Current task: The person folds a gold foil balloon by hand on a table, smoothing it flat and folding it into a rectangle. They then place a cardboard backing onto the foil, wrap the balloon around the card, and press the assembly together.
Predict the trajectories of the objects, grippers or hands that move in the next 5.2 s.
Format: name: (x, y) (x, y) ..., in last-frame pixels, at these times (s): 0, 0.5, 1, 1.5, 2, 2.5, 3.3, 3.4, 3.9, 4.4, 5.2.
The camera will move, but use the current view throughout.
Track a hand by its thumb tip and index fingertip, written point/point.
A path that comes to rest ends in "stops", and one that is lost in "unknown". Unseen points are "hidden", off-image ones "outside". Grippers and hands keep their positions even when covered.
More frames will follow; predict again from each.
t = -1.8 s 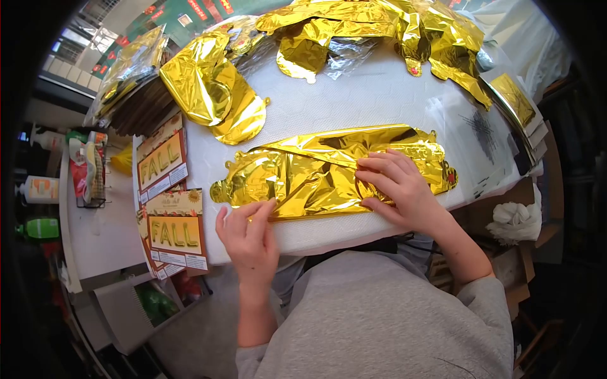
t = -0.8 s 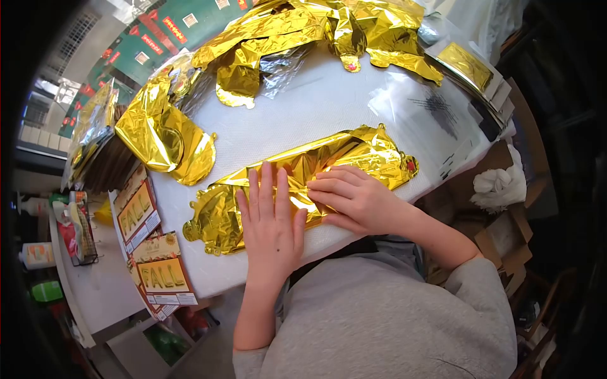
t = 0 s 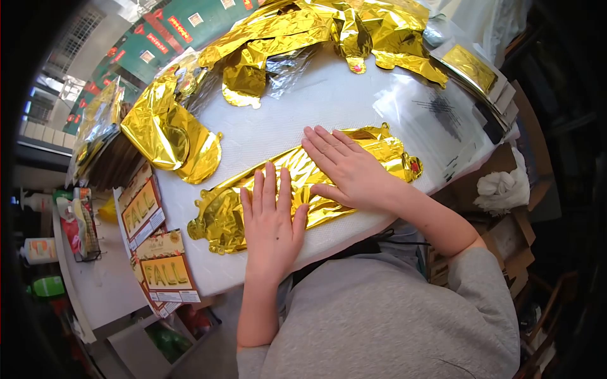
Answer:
gold foil balloon: (305, 186) (303, 184) (311, 184) (310, 187) (315, 186) (313, 184) (315, 184) (314, 185) (312, 188) (302, 189) (278, 203)

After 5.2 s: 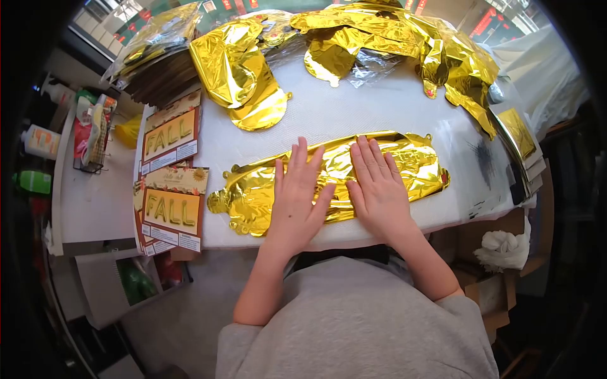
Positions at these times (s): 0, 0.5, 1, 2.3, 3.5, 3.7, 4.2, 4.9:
gold foil balloon: (328, 180) (326, 181) (329, 184) (395, 163) (386, 174) (386, 173) (394, 171) (305, 195)
cardboard backing card printed FALL: (175, 208) (175, 208) (177, 212) (316, 195) (320, 194) (320, 192) (320, 193) (309, 189)
left hand: (330, 187)/(319, 150) (286, 184)/(271, 151) (199, 250)/(187, 223) (339, 203)/(343, 165) (347, 205)/(349, 162) (347, 205)/(350, 162) (349, 205)/(349, 163) (330, 225)/(330, 195)

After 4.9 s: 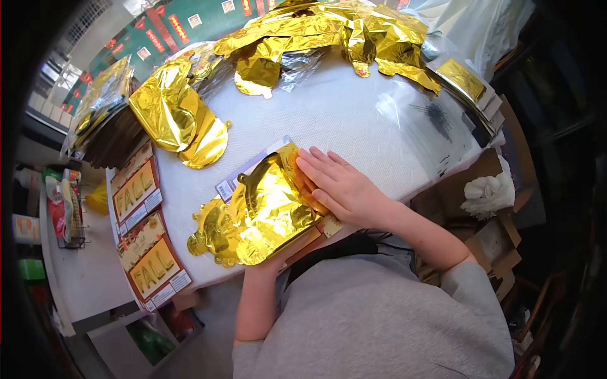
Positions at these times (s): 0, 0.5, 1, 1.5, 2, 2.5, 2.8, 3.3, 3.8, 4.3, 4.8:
gold foil balloon: (268, 208) (267, 207) (264, 211) (263, 213) (260, 210) (270, 210) (274, 215) (271, 212) (271, 212) (262, 211) (253, 210)
cardboard backing card printed FALL: (275, 202) (277, 202) (275, 203) (274, 200) (293, 267) (198, 203) (216, 201) (214, 199) (217, 204) (163, 252) (154, 290)
left hand: (305, 229)/(297, 201) (309, 232)/(293, 192) (295, 236)/(284, 206) (309, 248)/(297, 219) (288, 305)/(292, 273) (222, 258)/(201, 224) (229, 249)/(203, 215) (225, 252)/(203, 216) (214, 256)/(189, 224) (189, 268)/(189, 258) (230, 272)/(226, 250)
right hand: (316, 193)/(299, 160) (310, 202)/(297, 165) (296, 196)/(282, 159) (295, 198)/(278, 164) (295, 195)/(279, 162) (295, 194)/(280, 160) (291, 204)/(274, 168) (287, 216)/(269, 180) (289, 212)/(268, 177) unknown

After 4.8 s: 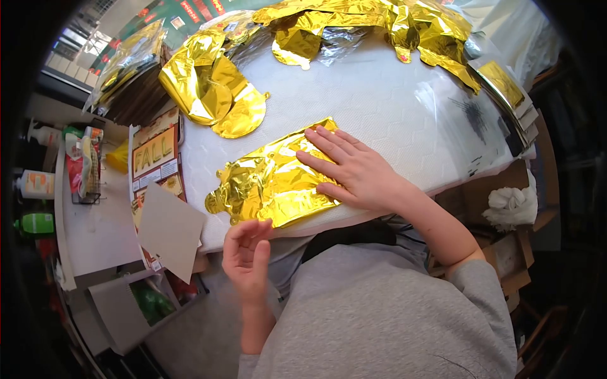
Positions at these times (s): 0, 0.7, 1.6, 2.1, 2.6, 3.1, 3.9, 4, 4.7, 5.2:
gold foil balloon: (277, 178) (282, 177) (280, 172) (280, 171) (289, 173) (290, 172) stops
left hand: (243, 239)/(242, 216) (251, 202)/(252, 169) (260, 216)/(274, 187) (285, 221)/(300, 204) (276, 216)/(288, 203) (275, 214)/(286, 201) (263, 208)/(278, 194) (263, 209)/(277, 194) (317, 189)/(299, 149) unknown
right hand: (318, 188)/(299, 150) (322, 220)/(301, 149) unknown

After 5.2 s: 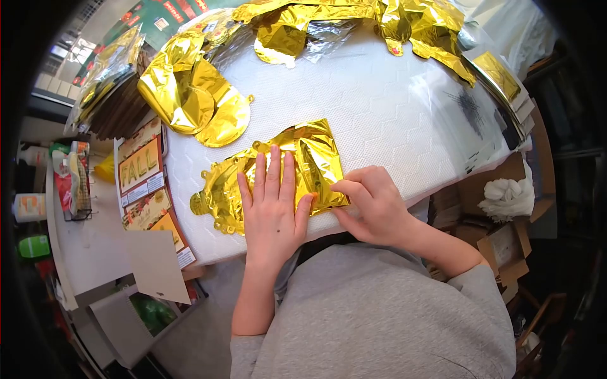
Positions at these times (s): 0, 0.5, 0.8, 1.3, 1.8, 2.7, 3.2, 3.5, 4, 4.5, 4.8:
gold foil balloon: (280, 177) (281, 177) (284, 168) (347, 150) (346, 153) (343, 139) (345, 140) (347, 142) (357, 135) (355, 134) (350, 135)
right hand: (337, 210)/(331, 187) (348, 202)/(339, 195) (345, 188)/(339, 180) (402, 160)/(394, 152) (408, 162)/(409, 146) (376, 149)/(379, 140) (335, 110)/(330, 110) (341, 112)/(340, 111) (364, 77)/(356, 79) (368, 86)/(368, 84) (393, 175)/(390, 158)

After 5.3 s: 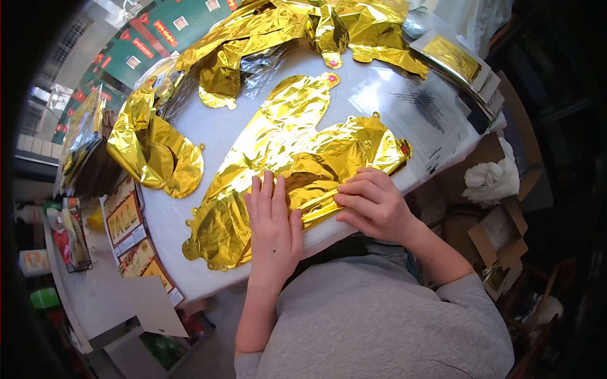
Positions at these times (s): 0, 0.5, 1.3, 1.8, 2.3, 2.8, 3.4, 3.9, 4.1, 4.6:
gold foil balloon: (294, 168) (293, 173) (287, 179) (285, 179) (271, 189) (271, 189) (276, 186) (266, 194) stops
left hand: (296, 212)/(281, 177) (240, 216)/(234, 183) (243, 223)/(237, 190) (228, 245)/(226, 225) (231, 268)/(220, 255) (232, 280)/(229, 271) (232, 279)/(225, 266) (224, 263)/(208, 237) (228, 247)/(212, 218) (228, 245)/(209, 218)
right hand: (342, 212)/(341, 198) (332, 199)/(326, 184) (327, 211)/(319, 174) (329, 200)/(317, 168) (326, 202)/(312, 170) (324, 204)/(312, 168) (347, 187)/(337, 160) (320, 180)/(300, 158) (274, 177)/(254, 161) (270, 174)/(253, 158)

